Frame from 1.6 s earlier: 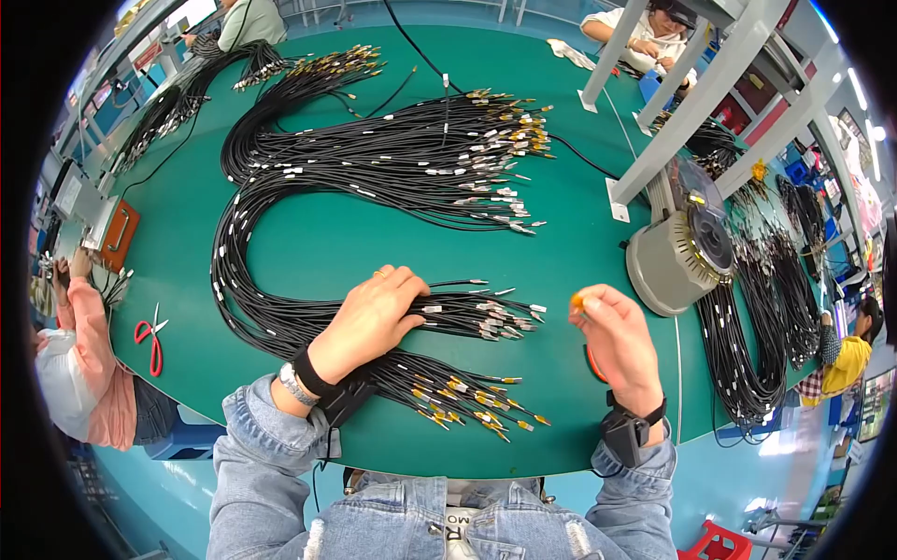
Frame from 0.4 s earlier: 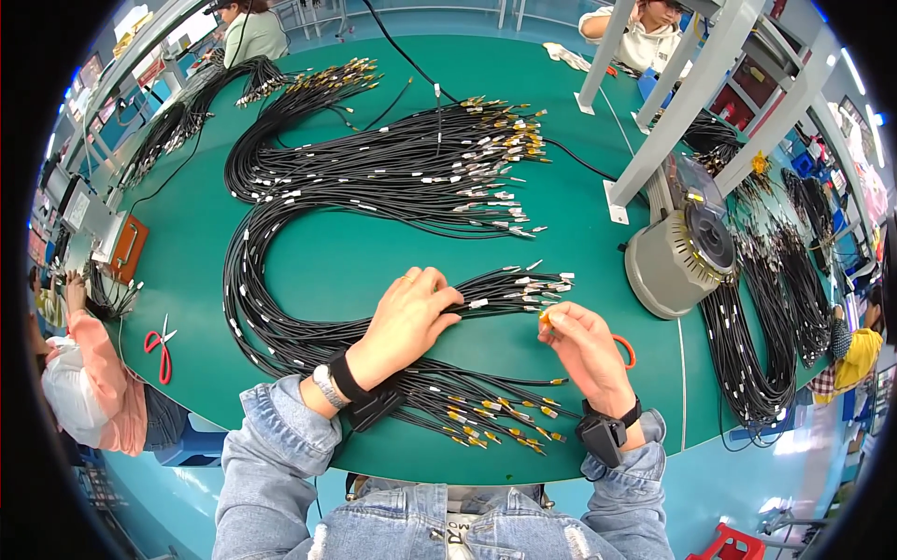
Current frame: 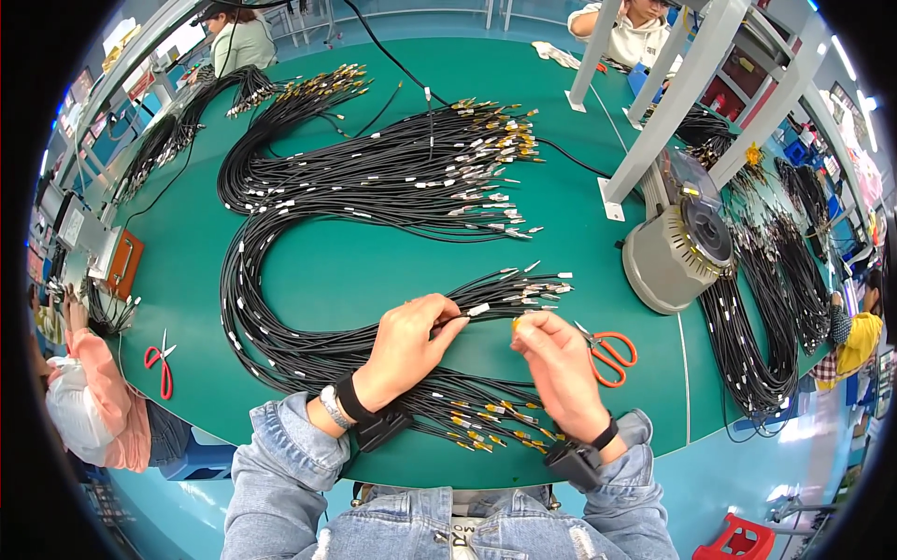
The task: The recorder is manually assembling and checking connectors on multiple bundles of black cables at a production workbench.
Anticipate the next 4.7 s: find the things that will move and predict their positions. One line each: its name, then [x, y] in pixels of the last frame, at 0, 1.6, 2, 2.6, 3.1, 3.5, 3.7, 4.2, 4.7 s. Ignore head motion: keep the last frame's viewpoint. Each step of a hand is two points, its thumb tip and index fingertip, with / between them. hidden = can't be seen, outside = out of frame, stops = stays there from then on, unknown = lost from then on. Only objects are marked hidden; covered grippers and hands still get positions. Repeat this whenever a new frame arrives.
black cable with metal connector: [469, 314] [470, 324] [475, 318] [467, 318] [469, 322] [468, 327] [470, 328] [474, 327] [471, 335]
piece of yellow tape: [516, 325] hidden [475, 323] [469, 326] [470, 325] [472, 327] stops
left hand: [460, 324]/[452, 318] [460, 339]/[456, 334] [458, 340]/[467, 313] [457, 334]/[458, 314] [458, 334]/[455, 322] [457, 332]/[457, 333] [460, 334]/[459, 337] [463, 330]/[468, 350] [460, 332]/[460, 365]

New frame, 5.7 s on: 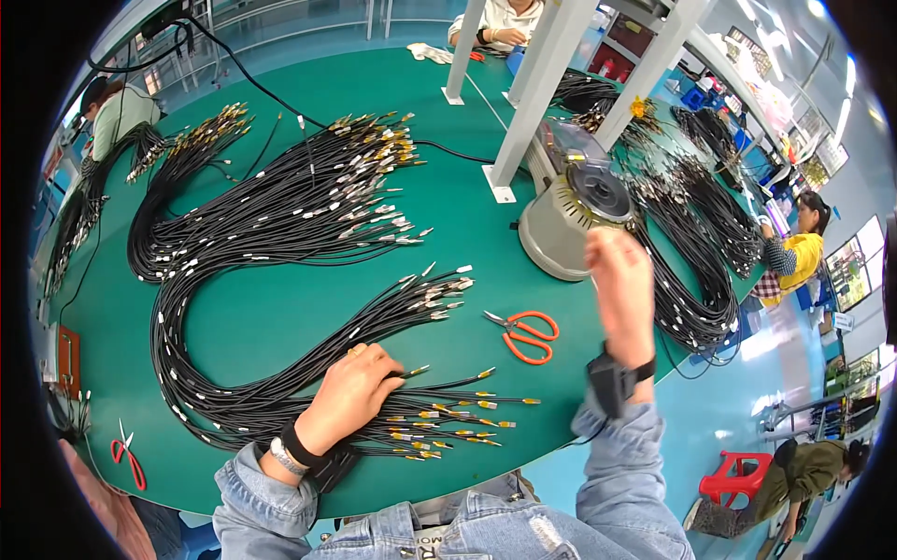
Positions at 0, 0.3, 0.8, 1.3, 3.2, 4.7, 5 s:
black cable with metal connector: hidden hidden hidden [391, 333] [442, 330] [449, 327] [443, 331]
piece of yellow tape: hidden hidden [633, 197] [480, 310] [444, 328] stops
left hand: [400, 383]/[394, 372] [402, 387]/[398, 377] [371, 341]/[368, 332] [381, 338]/[377, 331] [427, 344]/[426, 341] [426, 346]/[439, 326] [431, 344]/[436, 322]
right hand: [599, 235]/[587, 235] [646, 202]/[642, 206] [641, 197]/[633, 199] [490, 312]/[487, 318] [449, 339]/[451, 335] stops

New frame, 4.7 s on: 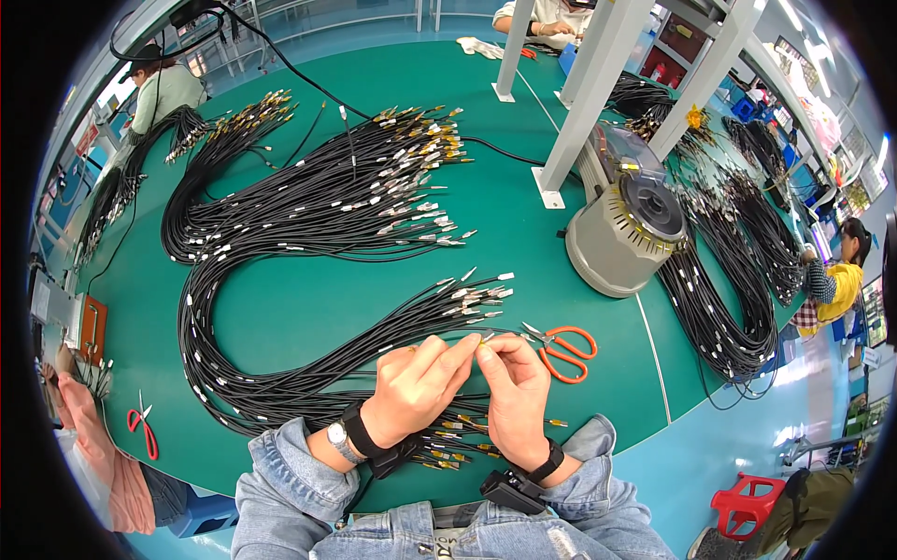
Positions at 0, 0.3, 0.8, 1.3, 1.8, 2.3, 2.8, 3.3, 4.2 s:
black cable with metal connector: [485, 339] [477, 342] [473, 342] [469, 336] [475, 341] [476, 344] [473, 352] [479, 385] hidden
piece of yellow tape: [484, 340] [477, 342] [475, 342] [470, 337] [478, 340] [480, 343] [475, 352] [488, 385] hidden
left hand: [459, 355]/[474, 337] [464, 354]/[471, 332] [467, 351]/[471, 338] [463, 348]/[465, 334] [464, 347]/[457, 347] [464, 351]/[463, 357] [461, 354]/[463, 380] [473, 382]/[467, 373] [457, 353]/[458, 340]
right hand: [481, 354]/[483, 349] [480, 355]/[481, 348] [480, 354]/[479, 345] [479, 355]/[479, 344] [483, 353]/[483, 347] [481, 354]/[482, 351] [477, 358]/[475, 355] [611, 292]/[600, 288] [661, 256]/[655, 259]

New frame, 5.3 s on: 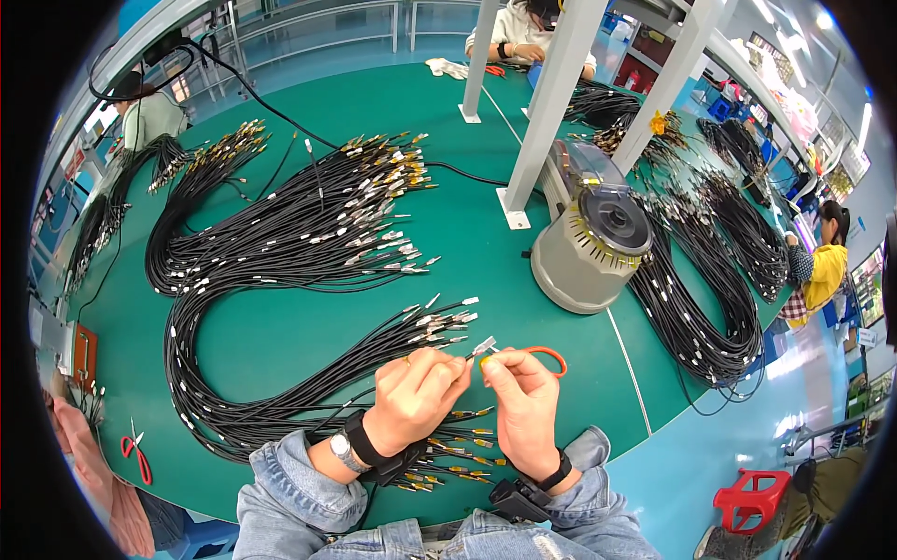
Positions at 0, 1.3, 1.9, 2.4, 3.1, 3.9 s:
black cable with metal connector: [474, 353] [489, 353] [479, 354] [467, 356] [438, 341] [477, 351]
piece of yellow tape: [485, 363] [490, 360] [479, 358] [470, 356] [439, 343] [477, 355]
left hand: [464, 363]/[454, 370] [460, 372]/[475, 363] [463, 365]/[470, 346] [461, 365]/[462, 351] [427, 331]/[431, 337] [457, 357]/[469, 343]
right hand: [488, 369]/[487, 364] [487, 369]/[491, 366] [484, 369]/[485, 359] [478, 372]/[478, 372] [459, 366]/[464, 370] [478, 371]/[479, 369]

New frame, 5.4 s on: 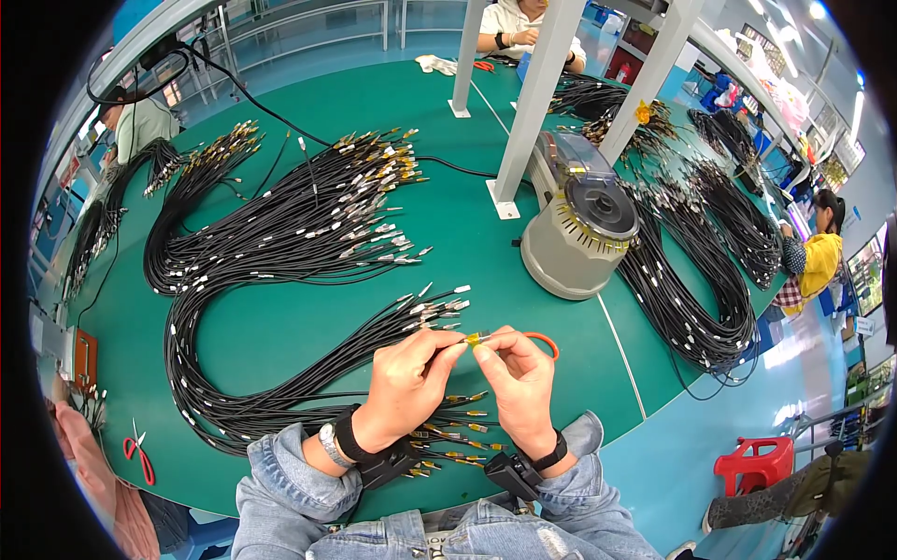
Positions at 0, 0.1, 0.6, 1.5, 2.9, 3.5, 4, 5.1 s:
piece of yellow tape: hidden hidden hidden hidden [648, 222] [522, 308] [451, 330] [427, 336]
left hand: [458, 345]/[458, 338] [459, 347]/[459, 344] [460, 346]/[466, 359] [471, 357]/[474, 375] [361, 355]/[358, 338] [396, 341]/[391, 331] [410, 333]/[404, 329] [410, 348]/[402, 349]
right hand: [477, 353]/[480, 351] [477, 354]/[480, 351] [479, 352]/[481, 349] [498, 341]/[485, 337] [656, 224]/[650, 224] [540, 310]/[533, 316] [463, 330]/[458, 333] [431, 347]/[430, 344]

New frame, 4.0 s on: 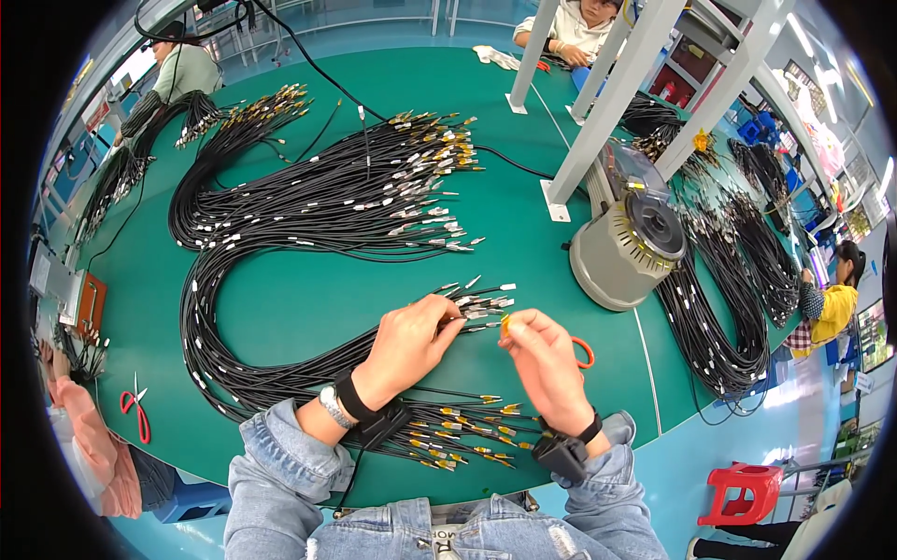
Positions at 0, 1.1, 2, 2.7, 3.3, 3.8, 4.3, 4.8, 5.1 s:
piece of yellow tape: [505, 323] [476, 326] [477, 328] [477, 328] [475, 326] [480, 327] [475, 326] stops
left hand: [457, 321]/[453, 316] [456, 336]/[451, 337] [459, 335]/[460, 328] [452, 336]/[468, 319] [457, 337]/[464, 315] [453, 340]/[471, 325] [454, 334]/[467, 319] [457, 333]/[462, 318] [460, 333]/[457, 323]
right hand: [516, 325]/[510, 327] [479, 337]/[478, 335] stops

